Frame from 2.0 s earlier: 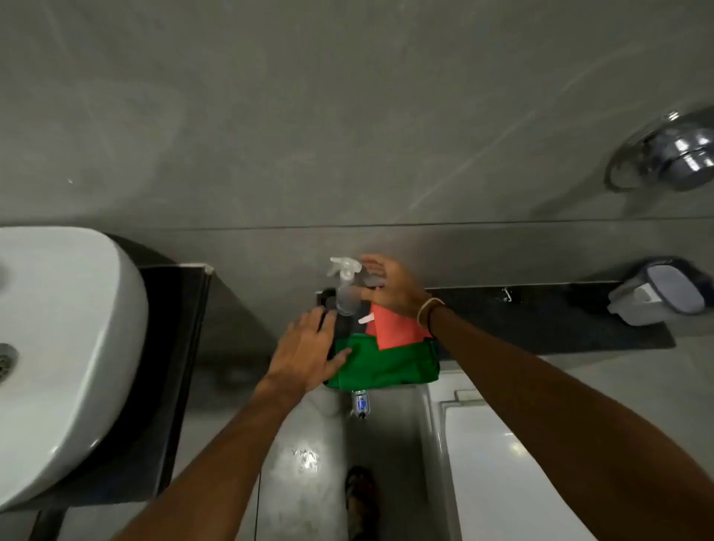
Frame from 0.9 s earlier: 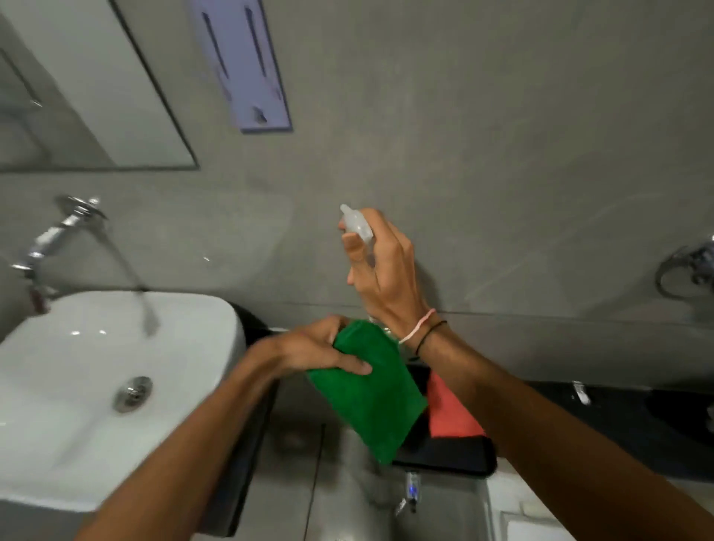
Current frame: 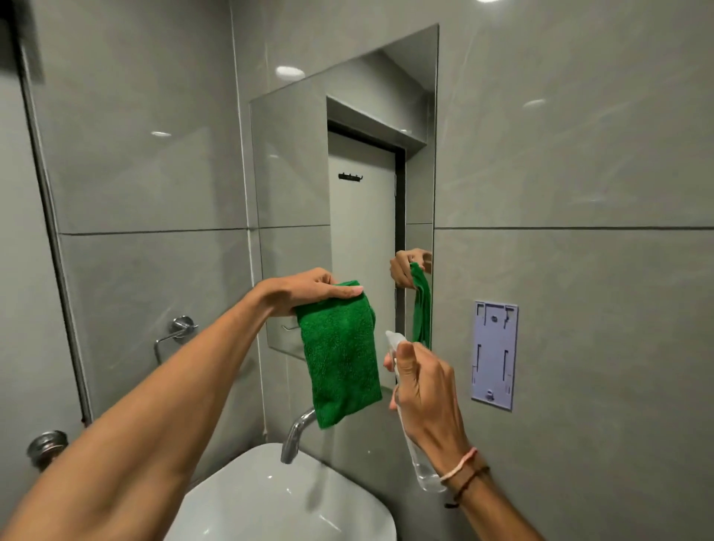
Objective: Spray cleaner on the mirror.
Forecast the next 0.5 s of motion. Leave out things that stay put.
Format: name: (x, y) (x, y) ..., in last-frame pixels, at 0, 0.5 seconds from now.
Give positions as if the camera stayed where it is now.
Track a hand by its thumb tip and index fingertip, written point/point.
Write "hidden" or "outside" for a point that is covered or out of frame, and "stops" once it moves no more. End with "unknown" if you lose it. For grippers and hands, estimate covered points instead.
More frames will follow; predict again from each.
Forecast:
clear spray bottle: (409, 415) (411, 498)
green cloth: (339, 352) (344, 371)
left hand: (361, 292)/(342, 316) (365, 306)/(352, 330)
right hand: (405, 341)/(387, 375) (393, 416)/(388, 445)

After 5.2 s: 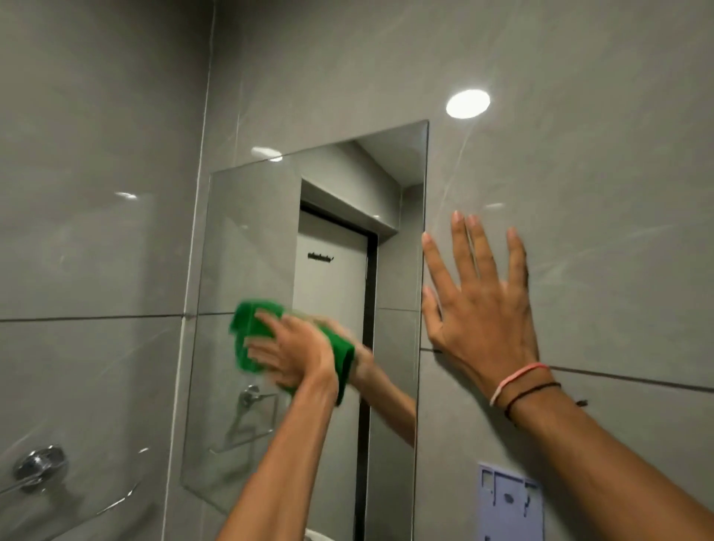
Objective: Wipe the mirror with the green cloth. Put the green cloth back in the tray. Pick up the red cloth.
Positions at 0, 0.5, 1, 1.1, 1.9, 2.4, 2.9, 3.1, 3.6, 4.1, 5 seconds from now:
green cloth: (279, 344) (344, 294) (382, 490) (376, 383) (564, 239) outside hidden hidden hidden hidden hidden
left hand: (280, 318)/(256, 314) (362, 291)/(350, 254) (382, 444)/(344, 451) (378, 345)/(338, 348) (560, 271)/(556, 200) outside unknown
right hand: (430, 289)/(436, 229) (428, 285)/(436, 228) (434, 294)/(445, 234) (448, 306)/(457, 243) (574, 223)/(604, 200) outside unknown

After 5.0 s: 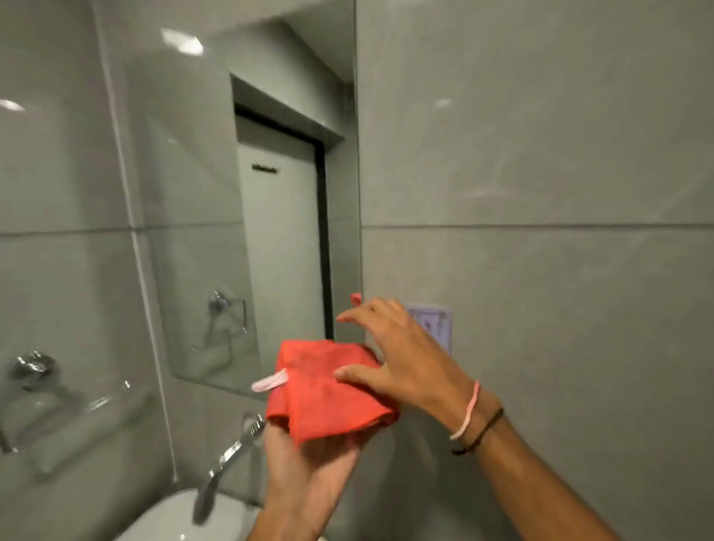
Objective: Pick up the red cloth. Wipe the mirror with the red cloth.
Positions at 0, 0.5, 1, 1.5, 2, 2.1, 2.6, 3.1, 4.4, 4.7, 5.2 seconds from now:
red cloth: (327, 388) (307, 80) (321, 39) (143, 163) (204, 352) (209, 336) (318, 35) (219, 338) (318, 373) (327, 199) (352, 126)
left hand: (298, 372)/(345, 354) (301, 48)/(280, 3) (341, 41)/outside (138, 140)/(131, 136) (202, 322)/(196, 335) (203, 301)/(186, 318) (347, 56)/(340, 5) (230, 324)/(204, 322) (338, 346)/(303, 345) (365, 171)/(325, 140) (380, 148)/(341, 88)
right hand: (334, 371)/(341, 321) (354, 140)/(371, 82) (361, 132)/(367, 75) (361, 130)/(366, 71) (366, 127)/(369, 71) (360, 136)/(362, 79) (361, 140)/(368, 75) (361, 135)/(368, 73) (363, 152)/(367, 85) (392, 122)/(393, 68) (364, 129)/(382, 103)

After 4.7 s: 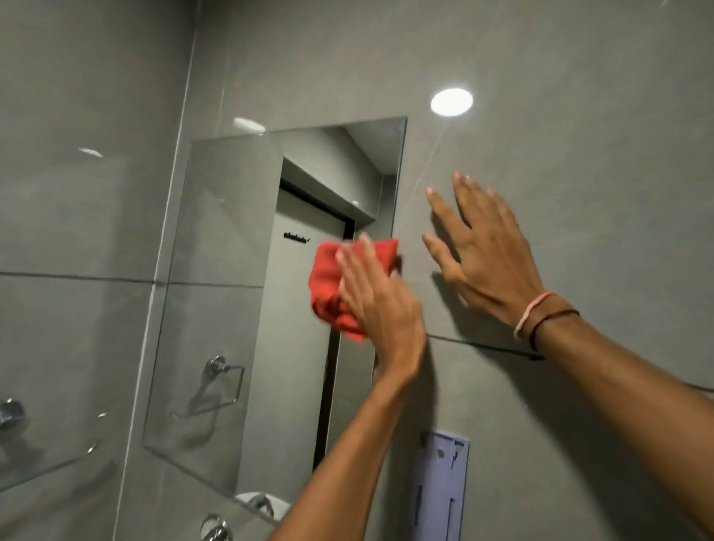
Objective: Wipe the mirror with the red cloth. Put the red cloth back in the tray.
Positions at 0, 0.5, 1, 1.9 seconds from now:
red cloth: (349, 284) (386, 215) (453, 275) outside
left hand: (394, 271)/(359, 236) (412, 253)/(382, 194) (445, 266)/(442, 253) outside
right hand: (429, 233)/(434, 184) (399, 233)/(419, 211) (451, 282)/(484, 268) outside

